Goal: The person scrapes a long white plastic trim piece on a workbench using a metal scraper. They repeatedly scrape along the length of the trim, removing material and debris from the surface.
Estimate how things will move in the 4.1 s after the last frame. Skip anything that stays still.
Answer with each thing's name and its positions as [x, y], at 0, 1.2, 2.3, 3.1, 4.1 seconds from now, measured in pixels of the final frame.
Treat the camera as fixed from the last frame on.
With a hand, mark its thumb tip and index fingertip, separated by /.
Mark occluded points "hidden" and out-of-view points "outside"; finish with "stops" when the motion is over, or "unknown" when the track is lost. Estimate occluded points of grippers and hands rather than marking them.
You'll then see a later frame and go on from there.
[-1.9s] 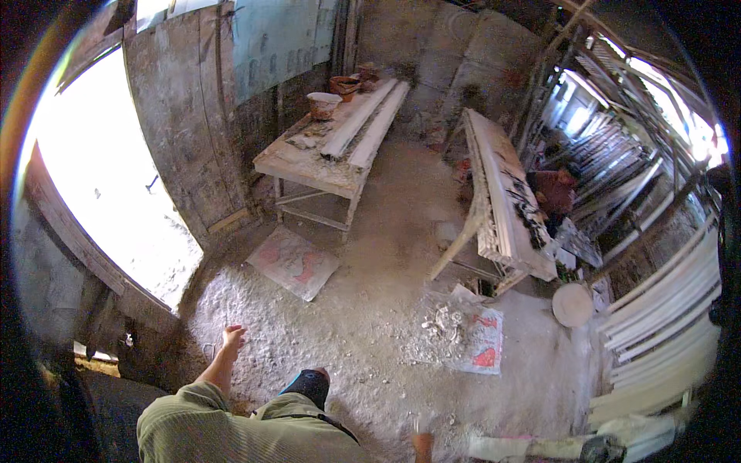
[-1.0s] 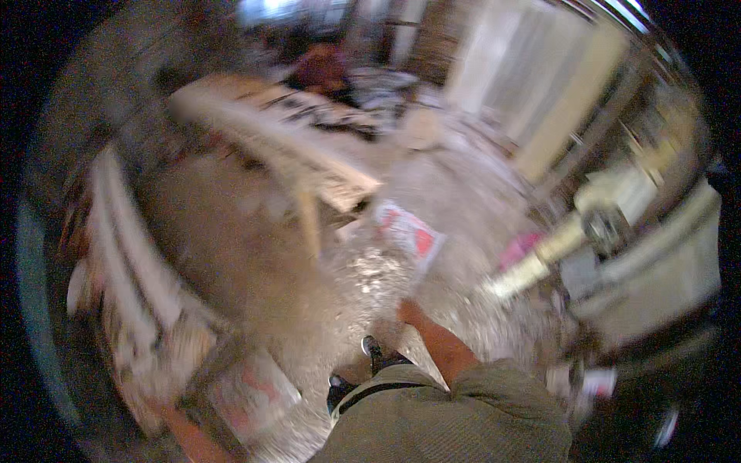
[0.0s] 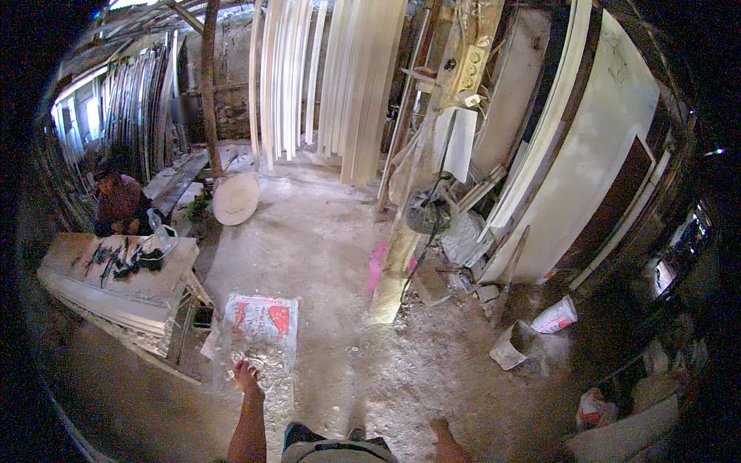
grey cloth rag: [409, 171] [407, 180] [405, 174] [411, 170] [395, 178]
left hand: [245, 360]/[241, 357] [391, 189]/[396, 190] [401, 196]/[398, 180] [410, 199]/[406, 180] [345, 104]/[352, 89]
right hand: [420, 412]/[423, 415] [372, 197]/[382, 193] [373, 195]/[385, 181] [401, 180]/[411, 168] [375, 180]/[372, 179]

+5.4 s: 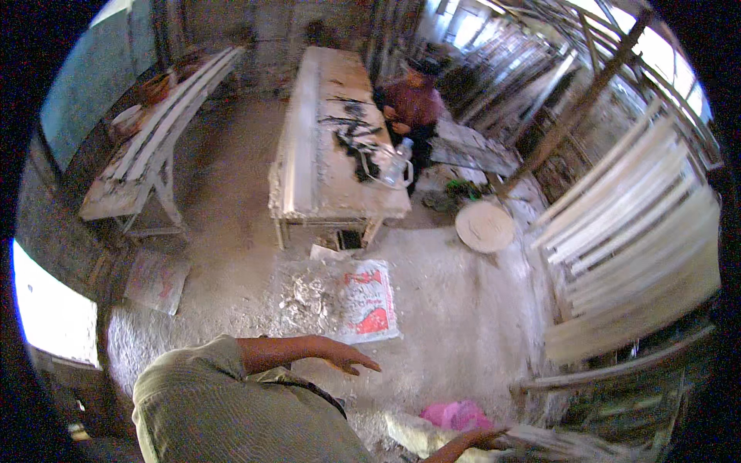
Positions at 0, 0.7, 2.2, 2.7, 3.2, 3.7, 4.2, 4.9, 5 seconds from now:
metal scraper: hidden hidden [102, 184] [102, 184] [102, 185] [83, 184] [170, 226] [265, 237] [263, 238]
grey cloth rag: [556, 443] hidden hidden [464, 426] [464, 426] [464, 426] hidden hidden hidden
left hand: [358, 376]/[381, 372] [205, 237]/[208, 225] [128, 174]/[124, 182] [150, 166]/[152, 178] [163, 158]/[164, 169] [187, 153]/[189, 165] [259, 184]/[264, 192] [298, 199]/[314, 196] [297, 198]/[312, 196]
right hand: [492, 401]/[502, 413] [264, 209]/[269, 203] [116, 148]/[117, 149] [104, 177]/[104, 175] [97, 179]/[93, 180] [83, 194]/[80, 195] [169, 211]/[166, 219] [266, 225]/[267, 230] [265, 227]/[267, 230]

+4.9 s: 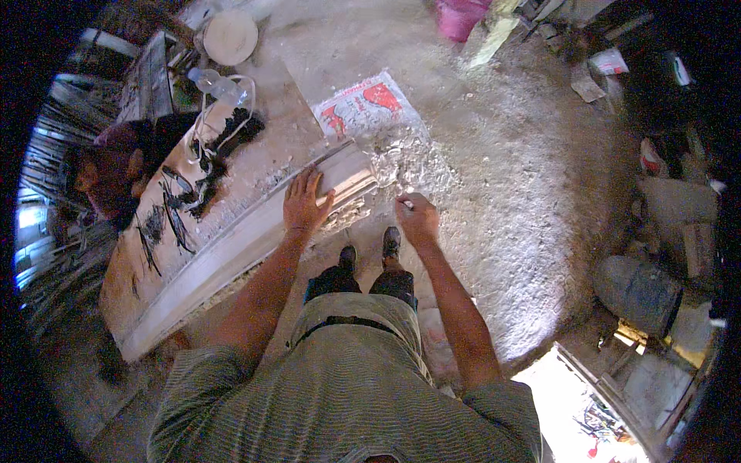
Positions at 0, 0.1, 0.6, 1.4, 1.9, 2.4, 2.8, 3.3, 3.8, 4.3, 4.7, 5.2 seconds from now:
metal scraper: [406, 203] [410, 204] [407, 195] [393, 172] [384, 161] [379, 152] [376, 177] [378, 171] [329, 181] [318, 179] [323, 164] [330, 164]
left hand: [331, 191]/[317, 170] [330, 193]/[318, 172] [328, 197]/[318, 176] [328, 196]/[319, 173] [329, 197]/[319, 175] [330, 197]/[320, 176] [333, 196]/[321, 174] [336, 193]/[325, 173] [263, 230]/[254, 214] [229, 266]/[223, 256] [235, 288]/[230, 279] [219, 282]/[218, 273]
right hand: [399, 205]/[404, 200] [402, 204]/[405, 199] [406, 198]/[408, 194] [393, 172]/[397, 171] [389, 160]/[394, 160] [390, 161]/[394, 157] [388, 194]/[387, 191] [379, 184]/[384, 186] [331, 197]/[332, 195] [325, 182]/[314, 181] [316, 165]/[322, 165] [319, 170]/[321, 164]

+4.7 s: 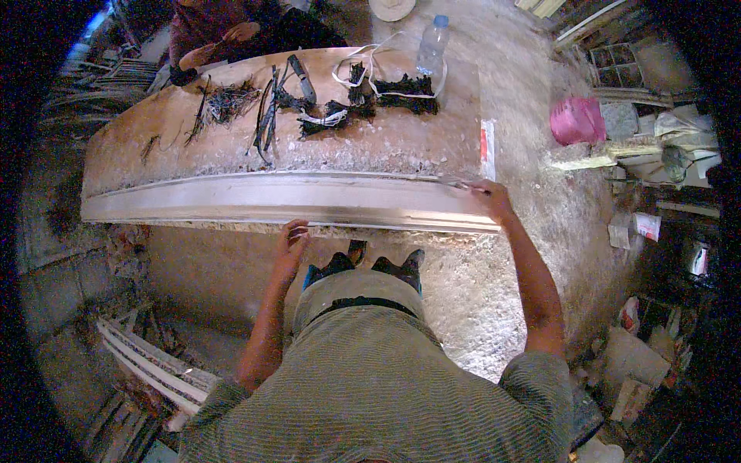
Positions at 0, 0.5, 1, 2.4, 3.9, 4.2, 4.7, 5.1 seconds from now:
metal scraper: [460, 184] [466, 188] [351, 155] [427, 179] [482, 192] [504, 198] [470, 191] [468, 187]
left hand: [306, 235]/[303, 222] [304, 222]/[304, 211] [349, 177]/[353, 169] [411, 192]/[417, 184] [445, 227]/[448, 200] [302, 217]/[288, 203] [336, 203]/[298, 204] [337, 207]/[300, 204]
right hand: [467, 185]/[465, 186] [466, 191]/[465, 185] [379, 208]/[382, 185] [497, 292]/[501, 286] [483, 215]/[488, 200] [521, 208]/[513, 198] [494, 199]/[483, 194] [492, 194]/[481, 189]

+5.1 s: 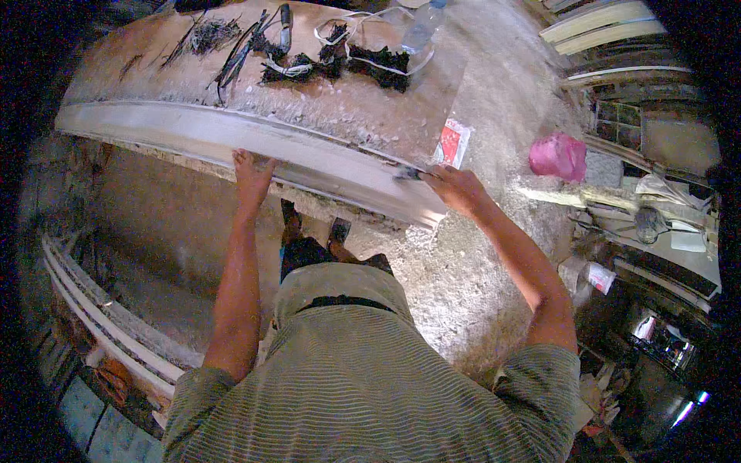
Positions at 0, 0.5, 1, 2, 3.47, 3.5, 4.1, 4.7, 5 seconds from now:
metal scraper: [415, 174] [424, 179] [392, 167] [404, 171] [370, 162] [358, 158] [273, 128] [308, 139] [332, 146]
left hand: [275, 161]/[242, 150] [273, 160]/[240, 147] [272, 163]/[240, 151] [271, 169]/[244, 149] [270, 175]/[245, 152] stops
right hand: [438, 188]/[428, 179] [439, 187]/[428, 180] [412, 179]/[399, 168] [418, 176]/[407, 169] [379, 166]/[366, 159] [376, 167]/[364, 160] [300, 136]/[290, 131] [327, 148]/[320, 140] [357, 154]/[343, 146]

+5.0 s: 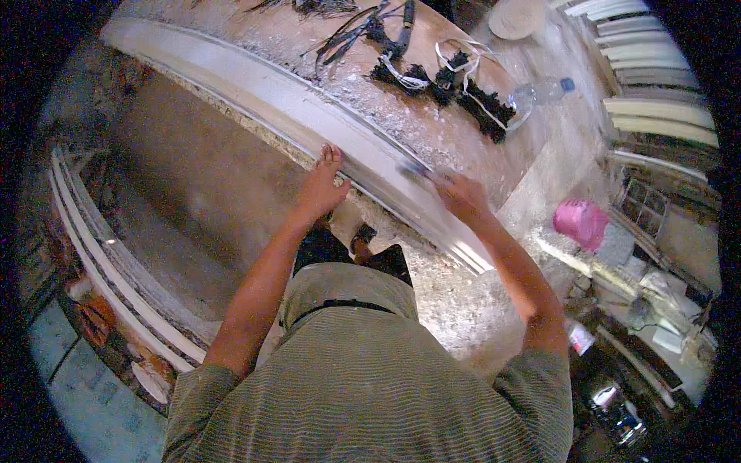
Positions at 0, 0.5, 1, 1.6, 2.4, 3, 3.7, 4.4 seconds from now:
metal scraper: [419, 171] [480, 221] [439, 189] [472, 216] [284, 80] [303, 103] [240, 71] [349, 125]
left hand: [346, 182]/[334, 145] [338, 181]/[333, 142] [327, 172]/[324, 141] [343, 176]/[329, 136] [288, 138]/[270, 106] [287, 139]/[278, 107] [280, 145]/[275, 111] [267, 138]/[252, 100]
right hand: [440, 188]/[430, 176] [480, 232]/[482, 222] [444, 208]/[446, 200] [470, 229]/[472, 218] [300, 92]/[301, 88] [319, 116]/[309, 106] [257, 83]/[249, 77] [359, 150]/[353, 132]

